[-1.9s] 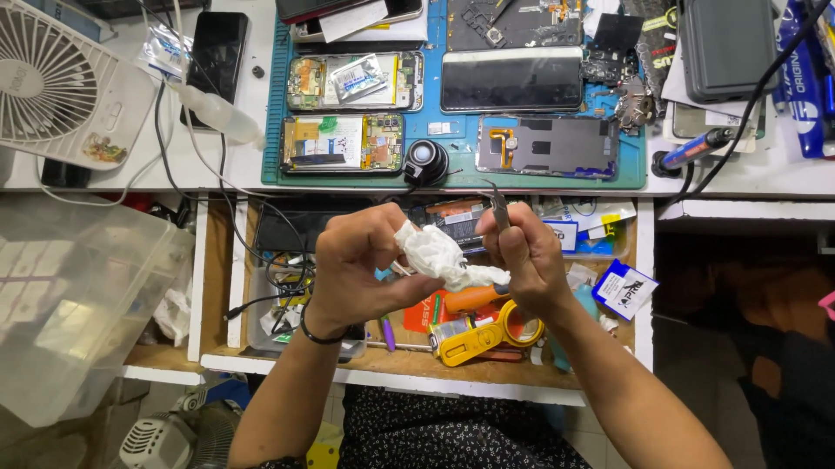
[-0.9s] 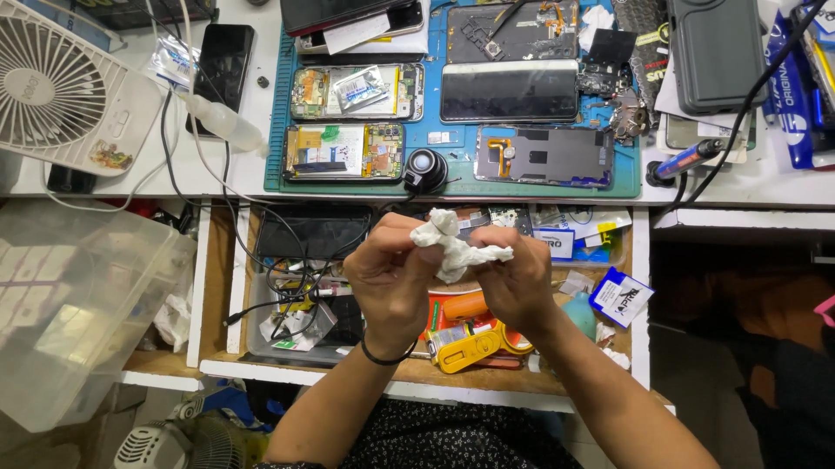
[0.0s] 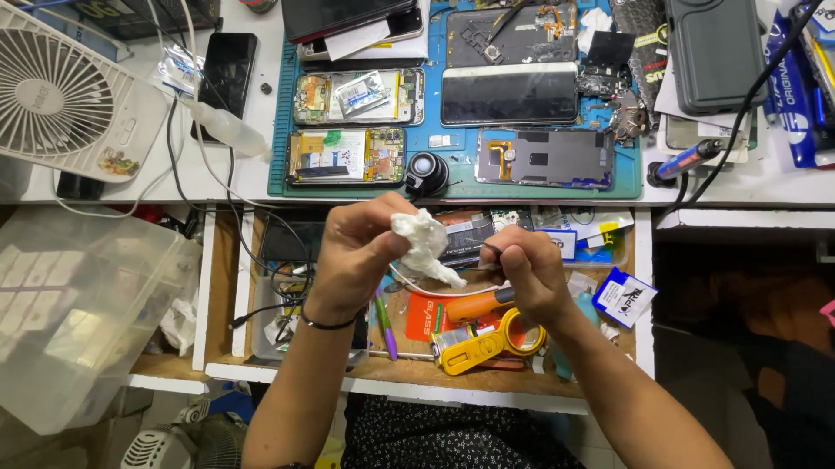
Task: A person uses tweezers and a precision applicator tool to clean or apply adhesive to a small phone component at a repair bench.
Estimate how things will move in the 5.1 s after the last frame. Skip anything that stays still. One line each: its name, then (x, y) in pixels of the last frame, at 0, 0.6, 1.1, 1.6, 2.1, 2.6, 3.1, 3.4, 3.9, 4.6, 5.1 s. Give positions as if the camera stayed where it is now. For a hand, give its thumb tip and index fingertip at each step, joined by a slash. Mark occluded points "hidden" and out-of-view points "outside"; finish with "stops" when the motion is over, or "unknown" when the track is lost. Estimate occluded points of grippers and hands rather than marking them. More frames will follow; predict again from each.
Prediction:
crumpled white tissue: (423, 245) (453, 244) (460, 250) (401, 220) (466, 236) (493, 231) (489, 238) (447, 200) (468, 202) (377, 161) (496, 222)
curved metal tweezers: (493, 249) (493, 266) (477, 273) (497, 238) (521, 209) (540, 188) (541, 192) (509, 203) (492, 204) (491, 215) (507, 259)
left hand: (408, 239)/(416, 227) (444, 243)/(443, 224) (457, 242)/(457, 233) (369, 209)/(372, 198) (452, 221)/(461, 206) (485, 245)/(484, 217) (486, 256)/(481, 240) (446, 209)/(436, 190) (450, 226)/(459, 177) (355, 170)/(370, 158) (484, 221)/(497, 197)
right hand: (515, 252)/(481, 270) (497, 256)/(489, 296) (479, 261)/(478, 298) (508, 238)/(496, 274) (520, 216)/(508, 249) (546, 197)/(514, 218) (496, 241)/(504, 222) (529, 210)/(480, 217) (495, 222)/(476, 224) (495, 223)/(486, 231) (508, 247)/(505, 289)

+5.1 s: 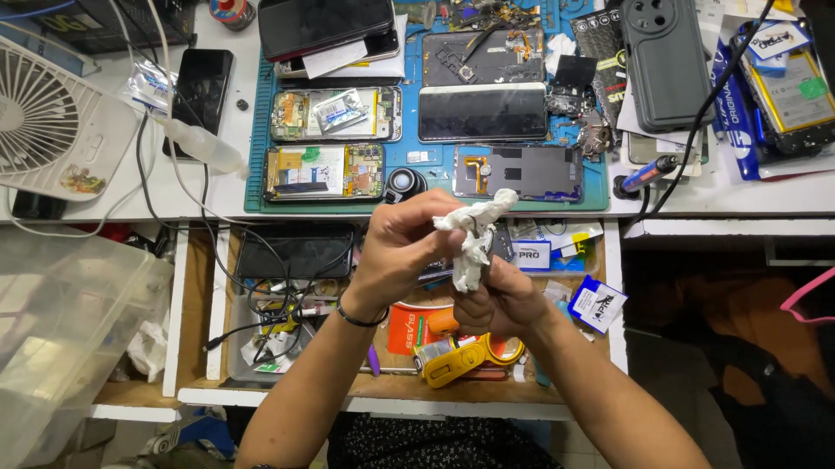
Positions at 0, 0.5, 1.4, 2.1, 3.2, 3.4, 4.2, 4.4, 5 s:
crumpled white tissue: (474, 234) (467, 210) (452, 212) (477, 191) (427, 338) stops
curved metal tweezers: (485, 270) (480, 252) (479, 212) (482, 248) (520, 200) (497, 218) (451, 220) (447, 211) (438, 228)
left hand: (462, 233)/(474, 210) (454, 194)/(463, 186) (434, 202)/(448, 194) (472, 210)/(474, 194) (405, 353)/(442, 320) (471, 278)/(460, 204) (465, 216)/(474, 209) (462, 214)/(467, 209) (450, 242)/(419, 223)
right hand: (485, 258)/(484, 299) (483, 251)/(477, 285) (480, 228)/(471, 233) (489, 249)/(474, 284) (520, 218)/(509, 245) (504, 227)/(487, 257) (464, 237)/(448, 260) (465, 232)/(455, 269) (427, 283)/(435, 293)

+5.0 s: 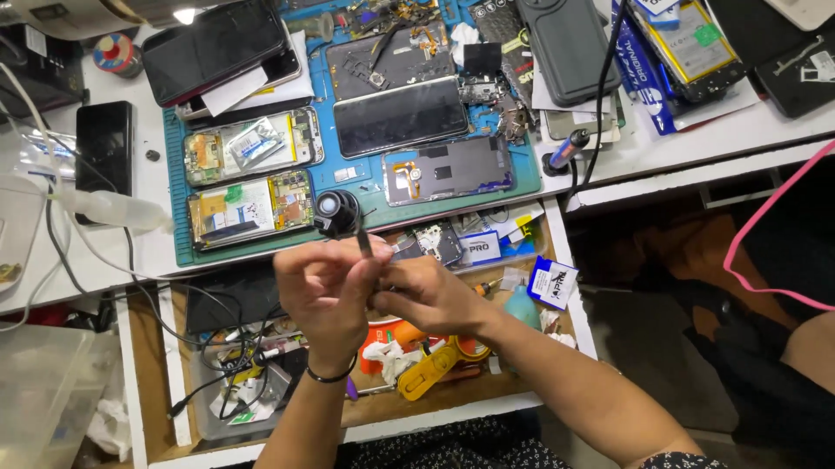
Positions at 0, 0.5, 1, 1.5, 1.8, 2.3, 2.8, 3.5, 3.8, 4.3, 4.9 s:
curved metal tweezers: (365, 248) (401, 272) (297, 321) (295, 322) (291, 319) (317, 303) (310, 324) (337, 341) (318, 346) (284, 318) (505, 175)
blue and white labelled syringe tube: (565, 151) (565, 151) (565, 151) (565, 151) (568, 153) (491, 201) (475, 199) (485, 214) (479, 222) (476, 224) (514, 229)
left hand: (375, 262)/(338, 250) (420, 268)/(419, 244) (304, 315)/(324, 295) (306, 314)/(322, 287) (301, 314)/(316, 281) (333, 306)/(336, 253) (375, 291)/(374, 277) (398, 301)/(404, 295) (387, 305)/(395, 296) (350, 286)/(334, 264) (473, 242)/(494, 235)
right hand: (370, 303)/(381, 311) (410, 318)/(404, 357) (745, 220)/(632, 272) (609, 150)/(648, 115) (555, 157)/(568, 132) (462, 210)/(474, 188) (457, 207)/(473, 177) (480, 219)/(484, 200) (476, 226)/(476, 209) (480, 234)/(469, 203) (541, 211)/(504, 215)

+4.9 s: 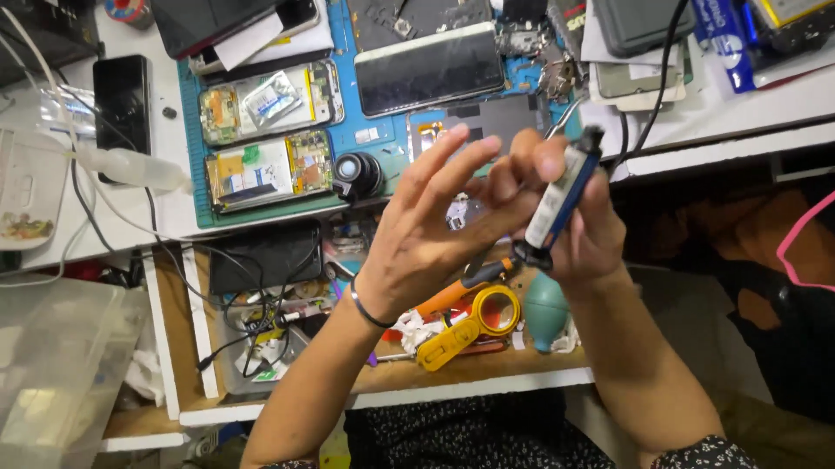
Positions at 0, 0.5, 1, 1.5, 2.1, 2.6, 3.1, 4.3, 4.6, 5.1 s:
curved metal tweezers: (555, 133) (495, 215) (505, 228) (510, 165) (497, 177) (498, 191) (534, 170) (545, 188) (543, 169) (512, 216)
blue and white labelled syringe tube: (561, 198) (515, 168) (534, 191) (503, 227) (506, 232) (503, 246) (527, 232) (528, 243) (536, 229) (536, 189)
small black end cap: (530, 258) (455, 206) (459, 212) (436, 225) (438, 234) (444, 231) (455, 209) (459, 209) (454, 212) (451, 202)
left hand: (508, 211)/(534, 205) (475, 224)/(451, 192) (465, 236)/(445, 184) (436, 227)/(455, 233) (435, 226)/(467, 249) (437, 241)/(452, 239) (439, 222)/(461, 208) (452, 215)/(450, 215) (444, 213)/(460, 230) (443, 198)/(464, 237)
right hand: (596, 178)/(550, 182) (541, 181)/(516, 150) (538, 205)/(494, 198) (485, 235)/(467, 219) (483, 250)/(462, 235) (467, 255)/(454, 240) (495, 234)/(479, 215) (493, 249)/(485, 221) (518, 236)/(493, 215) (549, 189)/(512, 183)

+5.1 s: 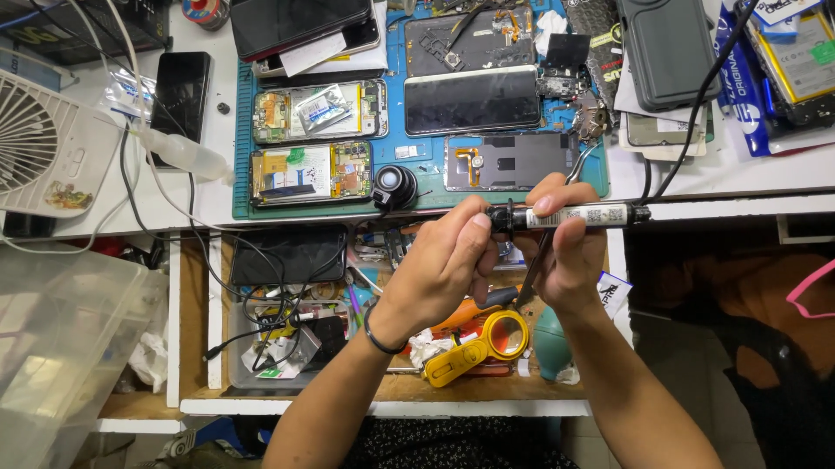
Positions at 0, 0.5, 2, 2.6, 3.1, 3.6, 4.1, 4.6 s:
curved metal tweezers: (545, 241) (557, 235) (555, 234) (445, 221) (387, 300) (454, 300) (458, 295) (430, 275)
blue and white labelled syringe tube: (577, 216) (583, 197) (585, 202) (590, 187) (587, 190) (565, 194) (551, 212) (531, 236)
small black end cap: (497, 219) (500, 220) (168, 201) stops
left hand: (484, 216)/(497, 255) (476, 218)/(501, 243) (502, 292)/(497, 268) (430, 262)/(450, 234) (434, 287)/(432, 271) (485, 302)/(505, 275) (490, 294)/(476, 263) (425, 261)/(450, 289)
right hand: (585, 220)/(547, 211) (607, 195)/(565, 194) (611, 201)/(564, 197) (624, 173)/(584, 179) (613, 168)/(587, 182) (594, 177)/(555, 192) (579, 198)/(533, 215) (528, 248)/(490, 238)

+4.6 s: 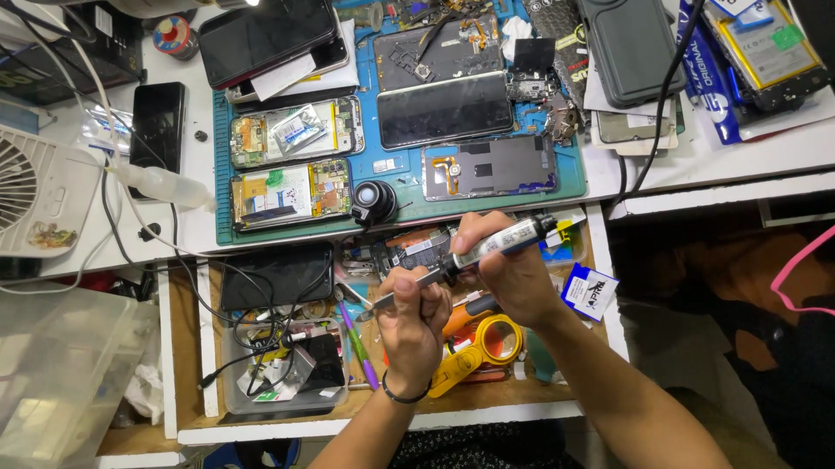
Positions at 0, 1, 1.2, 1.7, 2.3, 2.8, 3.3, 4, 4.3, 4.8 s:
curved metal tweezers: (407, 289) (412, 275) (408, 278) (219, 365) (249, 352) (97, 252) (114, 236) (155, 291) (90, 251) (106, 245)
blue and white labelled syringe tube: (500, 244) (481, 263) (501, 253) (501, 247) (464, 250) (465, 245) (463, 252) stops
left hand: (401, 276)/(429, 301) (394, 268)/(410, 301) (374, 275)/(386, 305) (208, 354)/(235, 331) (274, 320)/(273, 326) (132, 247)/(120, 246) (158, 243)/(145, 227) (153, 276)/(129, 264) (123, 237)/(101, 228) (155, 239)/(132, 223)
right hand: (496, 257)/(462, 248) (459, 279)/(442, 270) (483, 267)/(461, 259) (478, 260)/(467, 251) (440, 271)/(462, 268) (441, 268)/(471, 271) (439, 274)/(474, 280) (440, 280)/(471, 283) stops

